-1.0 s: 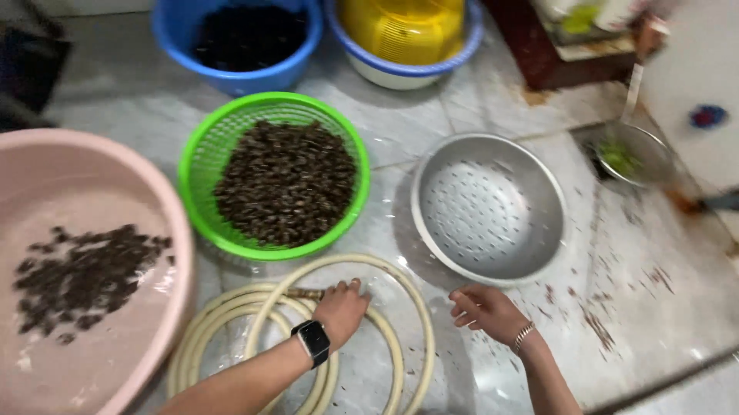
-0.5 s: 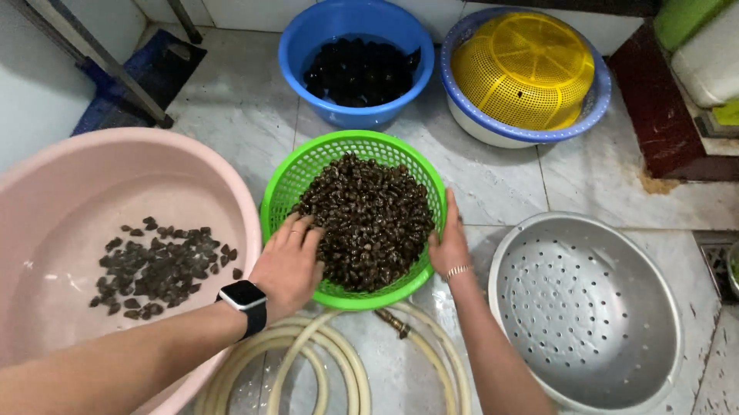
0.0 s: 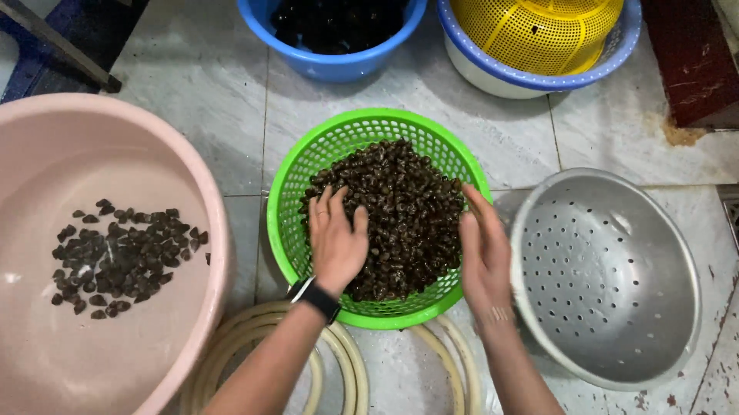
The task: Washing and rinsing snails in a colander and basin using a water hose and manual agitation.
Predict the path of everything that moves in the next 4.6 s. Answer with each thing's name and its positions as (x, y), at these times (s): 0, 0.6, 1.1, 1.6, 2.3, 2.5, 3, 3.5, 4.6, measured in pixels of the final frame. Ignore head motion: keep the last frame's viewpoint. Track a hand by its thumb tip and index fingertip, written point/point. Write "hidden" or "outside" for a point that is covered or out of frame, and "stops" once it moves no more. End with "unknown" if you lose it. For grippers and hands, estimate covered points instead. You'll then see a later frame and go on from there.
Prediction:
handful of dark snails: hidden (403, 201) (388, 193) (462, 195) (538, 275) (555, 282) stops
handful of dark snails: hidden hidden hidden hidden hidden hidden (377, 209) (398, 207) hidden
left hand: (362, 209)/(346, 190) (370, 168)/(375, 154) (377, 171)/(386, 168) (478, 170)/(478, 165) (554, 244)/(568, 226) (412, 227)/(391, 197) (373, 201)/(379, 184) (393, 192)/(400, 172) (407, 333)/(422, 320)
right hand: (469, 218)/(466, 187) (450, 168)/(444, 151) (401, 166)/(388, 155) (501, 178)/(491, 166) (585, 242)/(584, 228) (450, 209)/(445, 189) (386, 192)/(378, 176) (412, 199)/(412, 179) (582, 364)/(555, 342)

